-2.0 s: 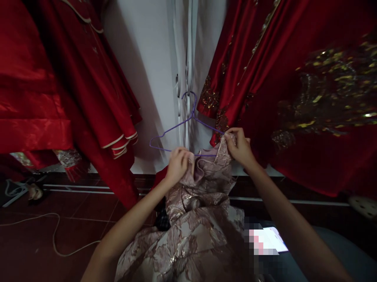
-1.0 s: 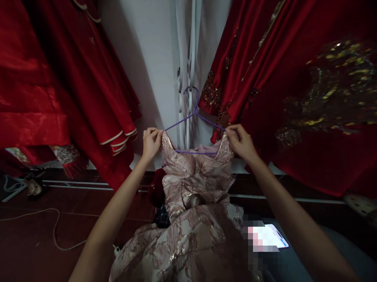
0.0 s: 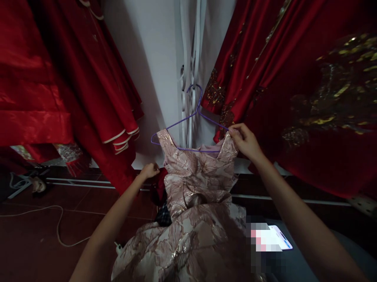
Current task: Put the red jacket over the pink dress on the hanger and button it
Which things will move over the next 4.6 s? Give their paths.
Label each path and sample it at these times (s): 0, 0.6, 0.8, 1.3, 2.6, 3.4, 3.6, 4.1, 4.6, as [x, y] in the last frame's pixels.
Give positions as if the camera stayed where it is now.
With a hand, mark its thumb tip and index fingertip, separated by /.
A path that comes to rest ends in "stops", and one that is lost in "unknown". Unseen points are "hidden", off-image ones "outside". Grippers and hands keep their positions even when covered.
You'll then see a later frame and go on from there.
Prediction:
pink brocade dress: [196, 211] [197, 211] [198, 212] [203, 215] [201, 223] stops
red jacket with gold clasps: [159, 184] [154, 175] [150, 169] [156, 156] [166, 156] [173, 154] [177, 151] [176, 144] [191, 141]
purple wire hanger: [196, 125] [196, 125] [196, 125] [196, 126] [194, 127] [195, 126] [195, 125] [193, 125] [196, 111]
left hand: [158, 171]/[158, 170] [154, 164]/[155, 162] [149, 155]/[147, 154] [169, 120]/[161, 123] [177, 118]/[176, 125] [176, 132]/[171, 136] [176, 130]/[171, 136] [175, 131]/[172, 136] [181, 137]/[179, 138]
right hand: [230, 131]/[229, 130] [230, 131]/[229, 130] [231, 131]/[229, 130] [234, 131]/[233, 130] [193, 141]/[189, 144] [217, 124]/[217, 122] [217, 119]/[217, 120] [244, 128]/[244, 128] [214, 133]/[217, 128]

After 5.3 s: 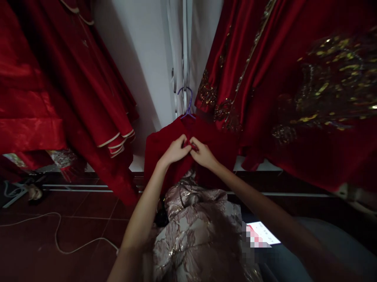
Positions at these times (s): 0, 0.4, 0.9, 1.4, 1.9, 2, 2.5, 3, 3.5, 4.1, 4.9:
left hand: [184, 145]/[182, 144] [187, 157]/[183, 150] [186, 158]/[186, 155] [189, 160]/[188, 157] [189, 159]/[190, 158] [189, 159]/[190, 159] [194, 168]/[197, 154] [192, 170]/[192, 168] [193, 167]/[194, 162] [175, 161]/[186, 160] [184, 171]/[182, 172]
right hand: [194, 151]/[193, 148] [194, 157]/[195, 148] [192, 155]/[191, 149] [193, 157]/[189, 150] [193, 158]/[190, 147] [193, 158]/[189, 148] [196, 164]/[201, 150] [213, 171]/[209, 165] [209, 168]/[208, 166] [191, 181]/[188, 168] [199, 180]/[199, 173]

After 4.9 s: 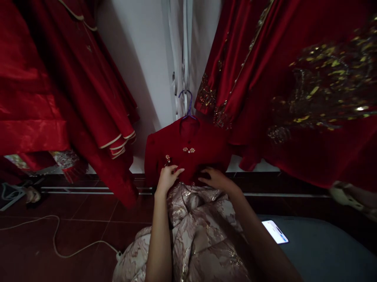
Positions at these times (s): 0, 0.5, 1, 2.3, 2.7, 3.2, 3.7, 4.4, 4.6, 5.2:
left hand: [184, 171]/[182, 172] [183, 176]/[185, 172] [174, 166]/[169, 162] [172, 163]/[171, 159] [173, 164]/[171, 159] [172, 164]/[171, 159] [171, 164]/[171, 161] [169, 180]/[170, 174] [167, 175]/[166, 173] [178, 173]/[178, 170]
right hand: [199, 179]/[199, 173] [183, 177]/[188, 169] [189, 174]/[189, 168] [184, 168]/[187, 162] [175, 162]/[178, 158] [175, 161]/[177, 157] [175, 160]/[175, 158] [190, 179]/[190, 174] [187, 178]/[188, 176] [188, 167]/[187, 165]

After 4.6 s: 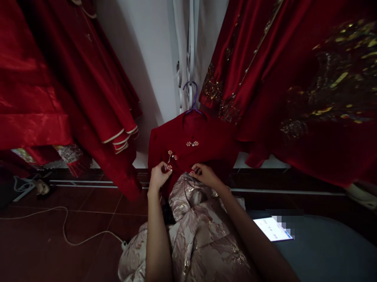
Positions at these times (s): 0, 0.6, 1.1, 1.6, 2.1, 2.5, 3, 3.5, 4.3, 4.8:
left hand: [171, 171]/[169, 169] [182, 169]/[181, 166] [179, 169]/[182, 167] [182, 172]/[182, 169] [183, 171]/[183, 169] [182, 170]/[183, 169] [178, 172]/[178, 168] [183, 175]/[182, 170] [184, 169]/[184, 170] [176, 160]/[177, 160]
right hand: [191, 174]/[191, 171] [193, 163]/[191, 161] [189, 166]/[188, 163] [186, 167]/[185, 164] [186, 168]/[186, 164] [186, 169]/[184, 165] [197, 163]/[195, 161] [190, 170]/[189, 169] [187, 170]/[187, 167] [192, 171]/[193, 170]

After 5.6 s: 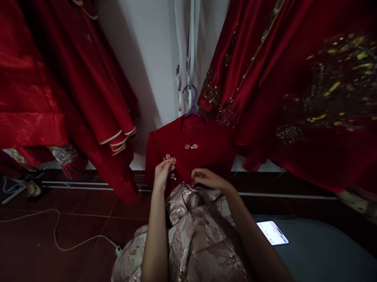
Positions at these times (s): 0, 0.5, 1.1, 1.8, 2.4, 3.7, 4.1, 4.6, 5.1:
pink brocade dress: [191, 220] [191, 220] [191, 220] [191, 220] [191, 220] [196, 216] [196, 214] [195, 216] [195, 219]
red jacket with gold clasps: [190, 152] [190, 152] [195, 154] [196, 153] [195, 134] [158, 180] stops
left hand: [173, 161]/[174, 160] [171, 160]/[173, 161] [196, 149]/[193, 146] [189, 143]/[189, 139] unknown
right hand: [195, 180]/[193, 181] [195, 181]/[194, 182] [200, 185]/[201, 186] [196, 136]/[194, 134] [217, 130]/[223, 136] [226, 131]/[224, 130] [226, 133]/[224, 131] [233, 153]/[232, 154] [236, 139]/[233, 139]

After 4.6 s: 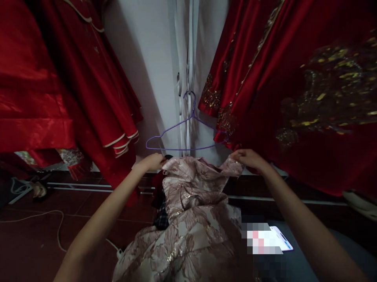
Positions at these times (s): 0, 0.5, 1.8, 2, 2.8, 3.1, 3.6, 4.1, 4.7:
pink brocade dress: [193, 217] [193, 220] [188, 214] [188, 212] [190, 213] [190, 212] [188, 211] [191, 212] [189, 214]
red jacket with gold clasps: [158, 184] [158, 184] [158, 184] [158, 184] [158, 184] [158, 184] [158, 184] [152, 173] [146, 159]
left hand: [167, 163]/[165, 165] [201, 167]/[198, 165] [152, 156]/[152, 156] [151, 154]/[151, 154] [149, 152]/[150, 153] [149, 152]/[150, 152] [162, 137]/[164, 136] unknown
right hand: [233, 156]/[232, 156] [235, 142]/[233, 142] [230, 131]/[229, 131] [232, 130]/[230, 131] [232, 130]/[231, 131] [232, 130]/[231, 130] [230, 131]/[229, 133] [227, 133]/[227, 134] [225, 135]/[228, 135]

